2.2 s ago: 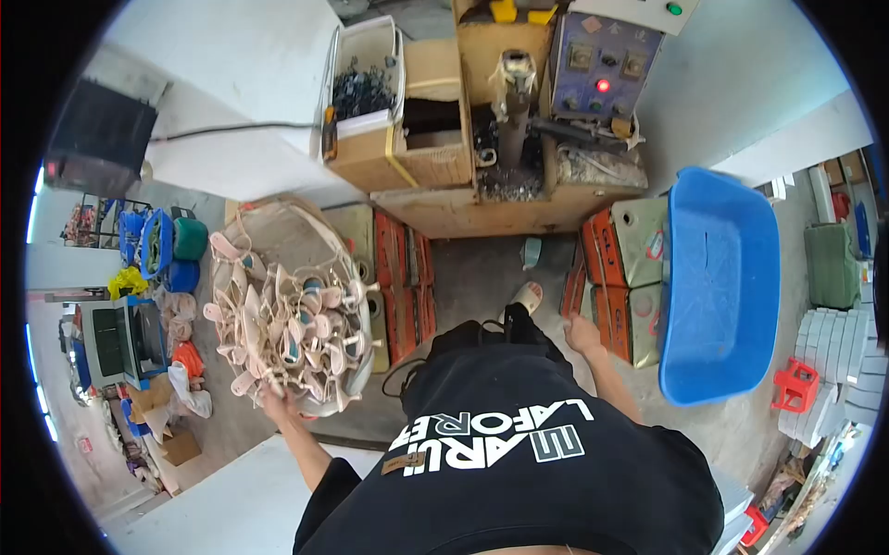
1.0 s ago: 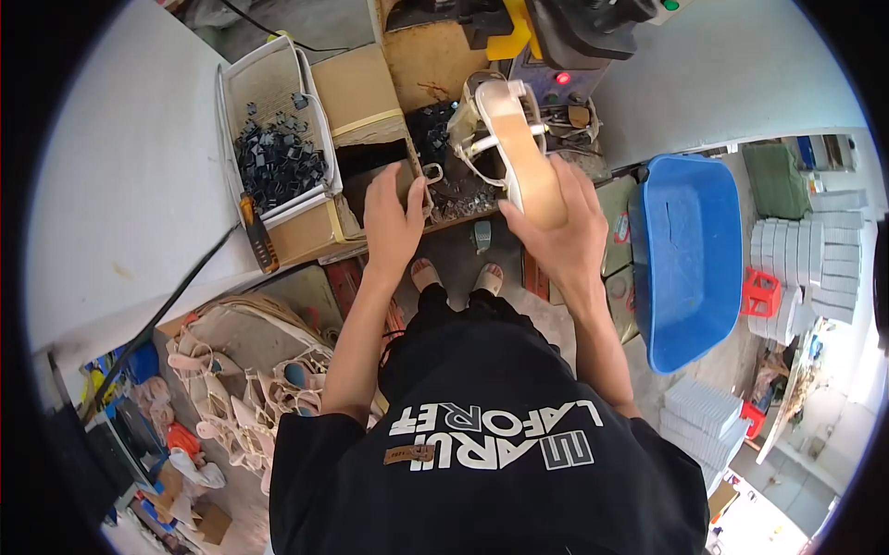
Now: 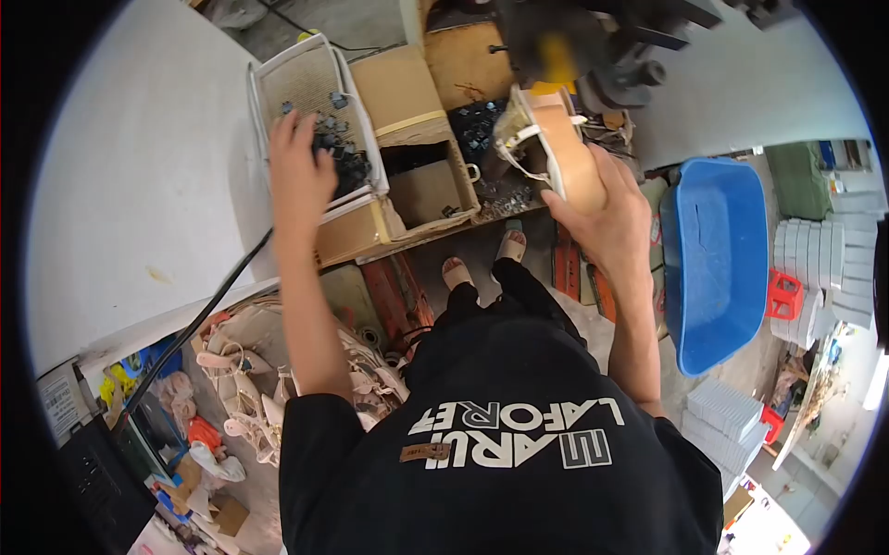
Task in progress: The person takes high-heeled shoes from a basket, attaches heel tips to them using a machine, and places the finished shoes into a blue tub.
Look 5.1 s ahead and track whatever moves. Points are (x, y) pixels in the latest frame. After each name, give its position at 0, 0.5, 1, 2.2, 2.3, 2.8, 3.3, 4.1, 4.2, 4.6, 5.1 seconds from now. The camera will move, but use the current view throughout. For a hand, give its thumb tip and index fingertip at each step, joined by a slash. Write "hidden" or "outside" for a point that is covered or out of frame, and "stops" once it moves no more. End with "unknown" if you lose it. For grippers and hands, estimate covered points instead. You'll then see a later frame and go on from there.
white studded high-heeled shoe: (563, 148) (552, 162) (554, 158) (653, 249) (716, 281) (720, 216) (685, 199) stops
handful of black heel tips: hidden (317, 148) (279, 143) (445, 189) (455, 196) (437, 231) (444, 250) (522, 93) (521, 92) hidden hidden
left hand: (315, 151)/(311, 116) (320, 149)/(313, 136) (289, 121)/(283, 116) (438, 166)/(444, 150) (447, 172)/(456, 156) (418, 215)/(435, 208) (422, 233)/(436, 228) (551, 98)/(543, 84) (555, 99)/(550, 90) (511, 152)/(511, 145) (320, 457)/(301, 446)
right hand: (559, 195)/(594, 147) (558, 209)/(601, 151) (558, 203)/(595, 147) (673, 316)/(698, 264) (732, 313)/(743, 288) (719, 200)/(731, 202) (689, 216)/(703, 214) (641, 272)/(653, 263) (641, 276)/(655, 265) (603, 265)/(610, 245) (578, 221)/(583, 200)

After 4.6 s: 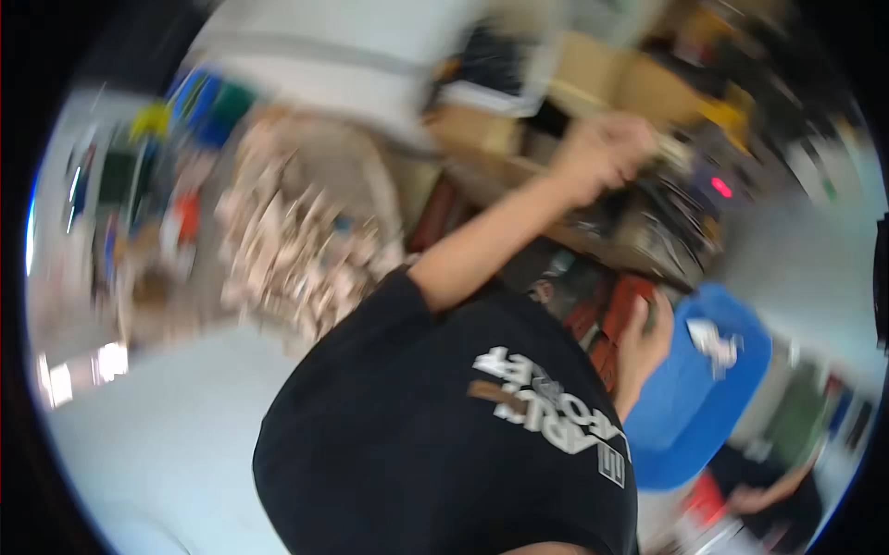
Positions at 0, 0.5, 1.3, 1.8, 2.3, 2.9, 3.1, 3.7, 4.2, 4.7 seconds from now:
white studded high-heeled shoe: hidden hidden hidden hidden (322, 208) (338, 198) (341, 195) (304, 183) (277, 202) (267, 175)
white studded high-heeled shoe: hidden (269, 233) (266, 224) (293, 224) (342, 218) (368, 261) (366, 269) (346, 258) (369, 234) (380, 229)
left hand: (647, 143)/(648, 143) (279, 276)/(272, 256) (256, 266)/(241, 265) (263, 269)/(253, 261) (316, 268)/(305, 255) (329, 272)/(334, 248) (334, 224)/(341, 207) (300, 178)/(296, 178) (272, 196)/(269, 200) (263, 175)/(256, 189)
right hand: (638, 300)/(653, 293) (643, 255)/(655, 247) (608, 274)/(618, 259) (601, 279)/(609, 262) (531, 267)/(535, 248) (396, 277)/(375, 231) (393, 283)/(372, 260) (384, 275)/(367, 250) (399, 258)/(389, 227) (552, 250)/(562, 228)

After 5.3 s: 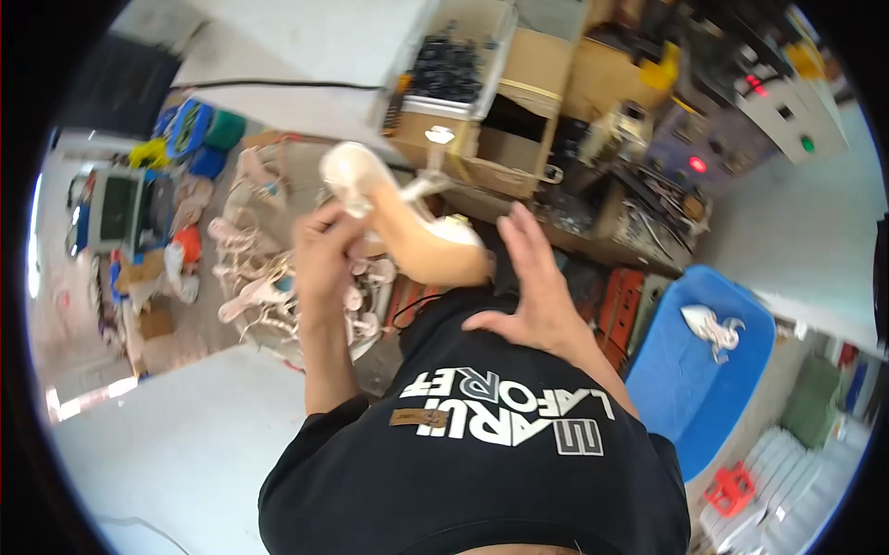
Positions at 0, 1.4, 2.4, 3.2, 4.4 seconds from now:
white studded high-heeled shoe: (403, 222) (624, 155) (630, 173) (629, 173) (704, 385)
handful of black heel tips: hidden (530, 128) (530, 126) (527, 121) (611, 95)
left hand: (361, 209)/(361, 227) (534, 108)/(541, 109) (528, 99)/(540, 106) (528, 101)/(538, 103) (637, 97)/(628, 96)
right hand: (473, 314)/(505, 222) (604, 190)/(650, 168) (605, 193)/(657, 176) (598, 192)/(655, 175) (695, 362)/(709, 366)

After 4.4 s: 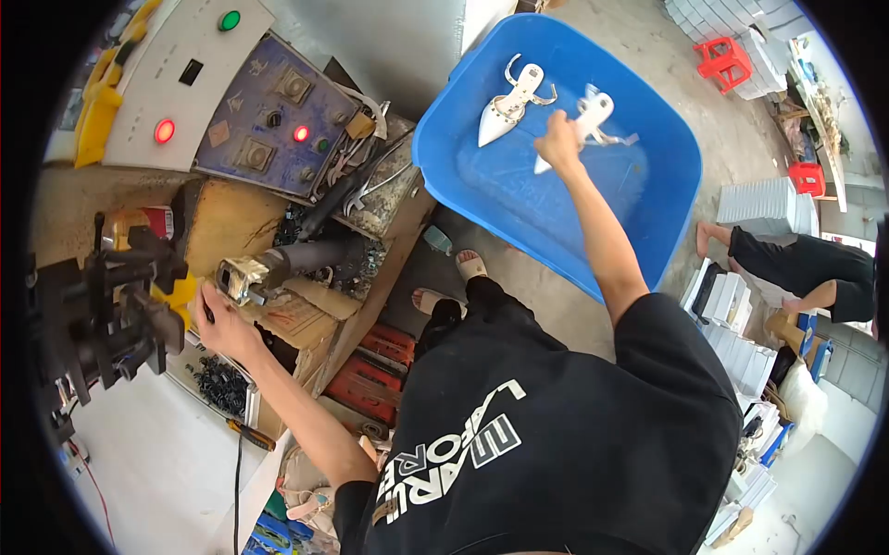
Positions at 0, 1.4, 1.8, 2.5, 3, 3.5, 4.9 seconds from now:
white studded high-heeled shoe: (576, 129) (538, 127) stops
white studded high-heeled shoe: hidden (373, 454) (320, 510) (334, 493) (282, 416) (238, 363) (232, 401)
handful of black heel tips: (210, 312) hidden (344, 547) (330, 510) (317, 466) (258, 358) (266, 343)
left hand: (205, 286)/(210, 284) (373, 481)/(362, 475) (345, 532)/(345, 539) (347, 520)/(340, 520) (335, 460)/(311, 435) (246, 340)/(253, 334) (244, 337)/(247, 326)
right hand: (543, 139)/(553, 119) (319, 365)/(311, 353) (345, 426)/(350, 424) (333, 465)/(351, 470) (358, 430)/(311, 361) (290, 365)/(270, 300) (279, 379)/(255, 306)

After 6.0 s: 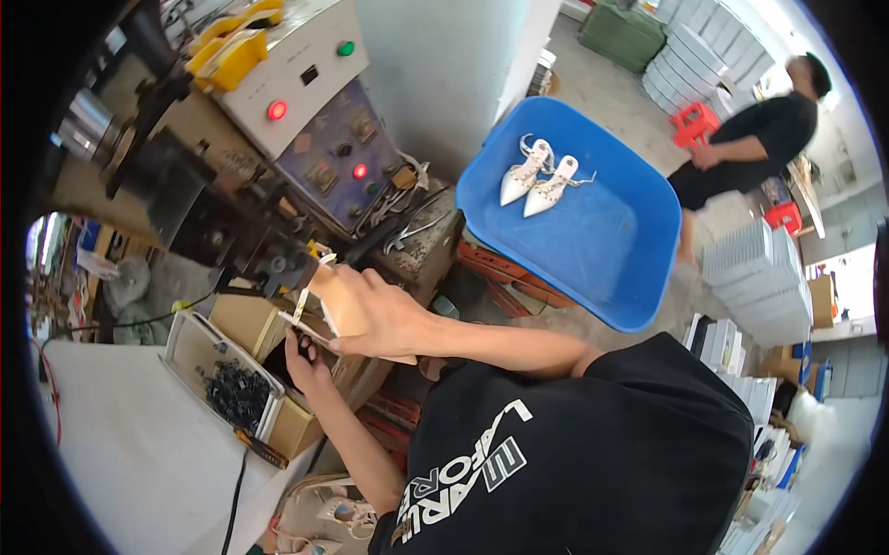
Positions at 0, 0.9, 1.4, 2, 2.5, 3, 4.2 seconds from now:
white studded high-heeled shoe: (338, 298) (603, 206) (577, 202) stops
white studded high-heeled shoe: hidden hidden hidden (337, 534) (335, 513) (328, 500) (294, 349)
handful of black heel tips: (306, 347) (268, 319) hidden hidden hidden hidden (299, 353)
left hand: (288, 331)/(294, 328) (265, 290)/(262, 290) (288, 259)/(285, 251) (349, 455)/(345, 457) (364, 527)/(364, 534) (333, 503)/(317, 498) (286, 345)/(291, 335)
right hand: (343, 345)/(343, 266) (578, 207)/(582, 199) (550, 207)/(557, 201) (505, 213)/(517, 203) (379, 281)/(374, 263) (396, 336)/(384, 321) (331, 332)/(329, 272)

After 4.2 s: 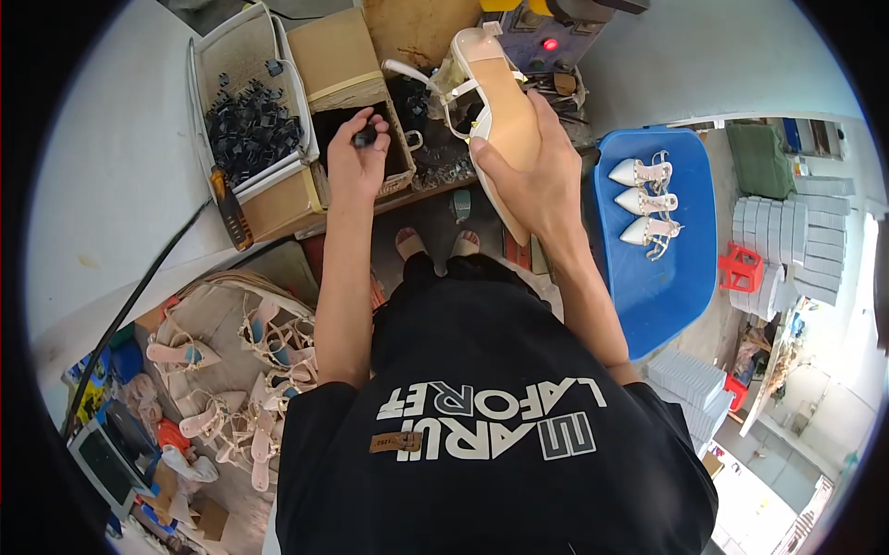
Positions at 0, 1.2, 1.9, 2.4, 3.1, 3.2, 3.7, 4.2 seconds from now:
white studded high-heeled shoe: (503, 125) (529, 145) (522, 150) (522, 143) (688, 257) (689, 279) (667, 248) (674, 251)
handful of black heel tips: (365, 135) (366, 131) (360, 130) (365, 126) (345, 134) (352, 130) (388, 113) hidden
left hand: (361, 116)/(373, 111) (360, 115)/(361, 102) (355, 117)/(355, 111) (353, 112)/(357, 105) (337, 113)/(344, 111) (341, 110)/(350, 107) (380, 76)/(388, 72) (497, 50)/(490, 37)
right hand: (482, 144)/(535, 93) (480, 145)/(537, 95) (477, 145)/(531, 94) (476, 147)/(533, 92) (665, 259)/(681, 247) (681, 270)/(700, 264) (642, 244)/(647, 245) (639, 226)/(648, 224)

